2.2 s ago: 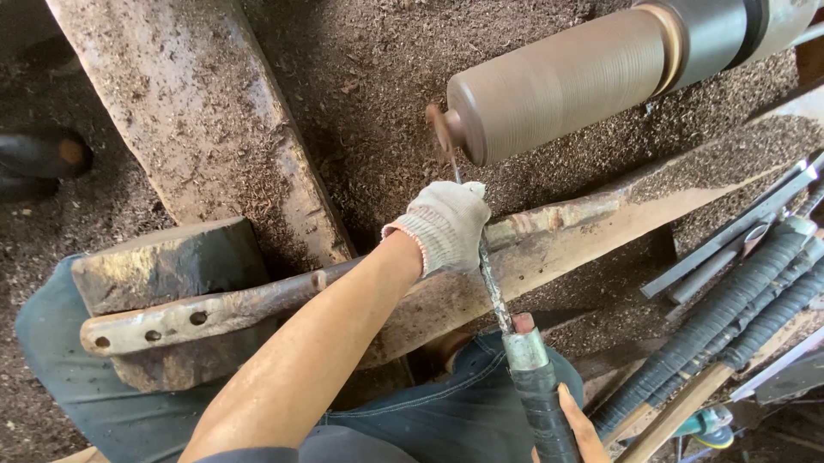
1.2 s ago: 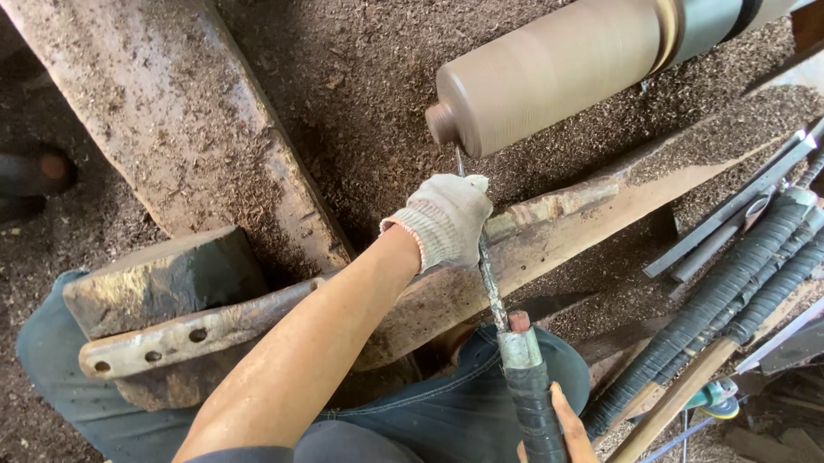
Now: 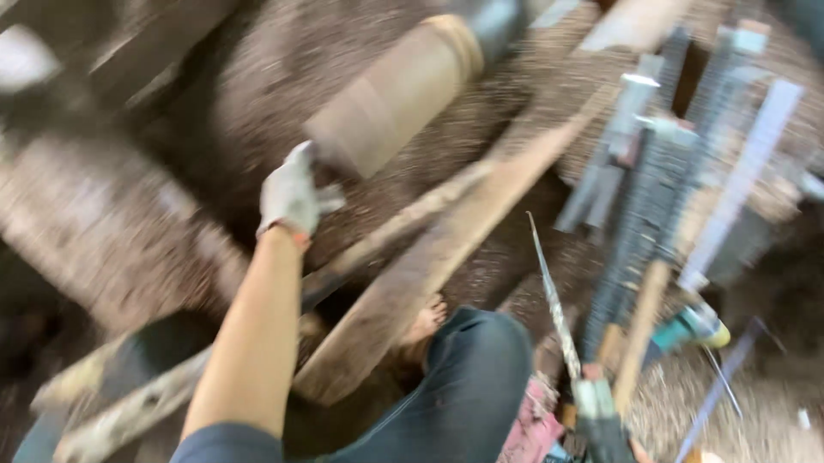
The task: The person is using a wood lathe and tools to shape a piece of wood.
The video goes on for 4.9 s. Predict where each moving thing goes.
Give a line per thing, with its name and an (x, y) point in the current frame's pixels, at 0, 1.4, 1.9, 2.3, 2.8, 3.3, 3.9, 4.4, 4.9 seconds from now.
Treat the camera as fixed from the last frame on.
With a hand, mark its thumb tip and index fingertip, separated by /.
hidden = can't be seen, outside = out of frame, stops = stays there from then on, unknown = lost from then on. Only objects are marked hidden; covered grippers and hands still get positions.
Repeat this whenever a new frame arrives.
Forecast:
thin-tipped turning chisel with black wrapped handle: (596, 409) (627, 190) stops
measuring tape strip: (742, 183) (788, 216) (647, 200) (532, 187) (385, 170) (381, 171) (379, 171) (241, 173) (351, 249)
wooden tool rest bar with holes: (315, 286) (315, 286) (296, 302) (356, 275) stops
left hand: (304, 146)/(315, 148) (298, 251)/(278, 233) (347, 294)/(334, 281) (356, 211)/(366, 194) (425, 280)/(441, 252) (376, 224)/(380, 194) (381, 225)/(383, 198) (344, 292)/(327, 269) (357, 251)/(351, 241)
right hand: (616, 424)/(612, 403) (636, 293)/(647, 284) (744, 246)/(765, 253) unknown

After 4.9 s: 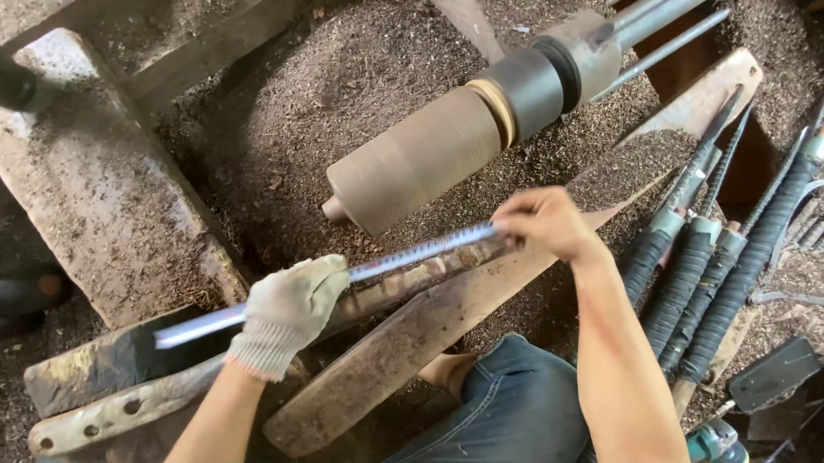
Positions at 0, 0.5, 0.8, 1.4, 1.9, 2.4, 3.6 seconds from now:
rebar turning chisel with thick black wrapped handle: (686, 273) (686, 273) (686, 273) (686, 273) (686, 273) (686, 273) (820, 367)
measuring tape strip: (337, 278) (385, 237) (388, 232) (388, 233) (392, 233) (716, 297) hidden
wooden tool rest bar with holes: (328, 322) (328, 322) (328, 322) (328, 322) (328, 322) (328, 322) (349, 335)
left hand: (346, 277)/(344, 264) (370, 245)/(371, 232) (370, 240)/(373, 231) (371, 238)/(374, 231) (382, 238)/(379, 227) (391, 200)/(360, 142) (350, 350)/(379, 302)
right hand: (494, 223)/(489, 219) (514, 157)/(521, 139) (515, 148)/(514, 134) (518, 147)/(520, 136) (537, 164)/(540, 147) (668, 440)/(671, 426) (761, 448)/(736, 440)

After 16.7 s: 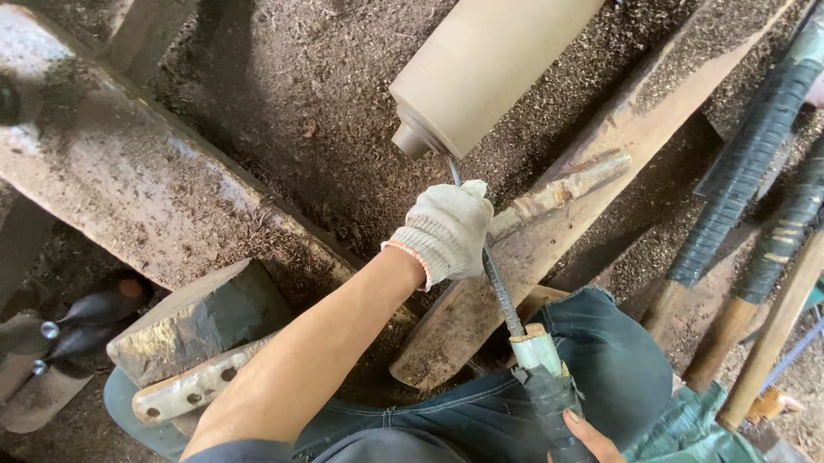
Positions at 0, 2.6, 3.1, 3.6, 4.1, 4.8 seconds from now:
rebar turning chisel with thick black wrapped handle: (541, 373) (534, 367) (540, 355) (543, 357) (549, 343) (549, 367)
left hand: (464, 252)/(461, 234) (451, 251)/(444, 228) (448, 240)/(446, 223) (456, 245)/(448, 218) (453, 241)/(448, 222) (460, 249)/(450, 216)
right hand: (570, 412)/(554, 415) (561, 404)/(546, 408) (577, 401)/(566, 402) (580, 396)/(560, 400) (584, 382)/(567, 384) (590, 411)/(573, 411)

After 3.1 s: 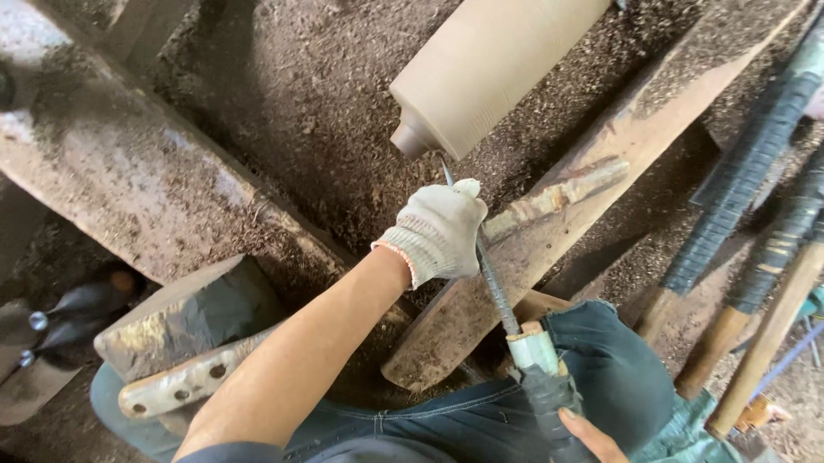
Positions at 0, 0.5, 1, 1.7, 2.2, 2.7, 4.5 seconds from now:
rebar turning chisel with thick black wrapped handle: (539, 369) (543, 372) (551, 358) (549, 382) (546, 369) (549, 369) (602, 352)
wooden tool rest bar with holes: (386, 283) (386, 283) (386, 283) (386, 283) (386, 283) (386, 283) (370, 275)
left hand: (457, 252)/(455, 235) (465, 257)/(457, 230) (463, 253)/(458, 234) (469, 262)/(460, 228) (468, 257)/(459, 232) (471, 254)/(467, 229) (406, 292)/(351, 273)
right hand: (573, 415)/(561, 415) (576, 410)/(556, 413) (581, 397)/(563, 397) (585, 425)/(567, 425) unknown

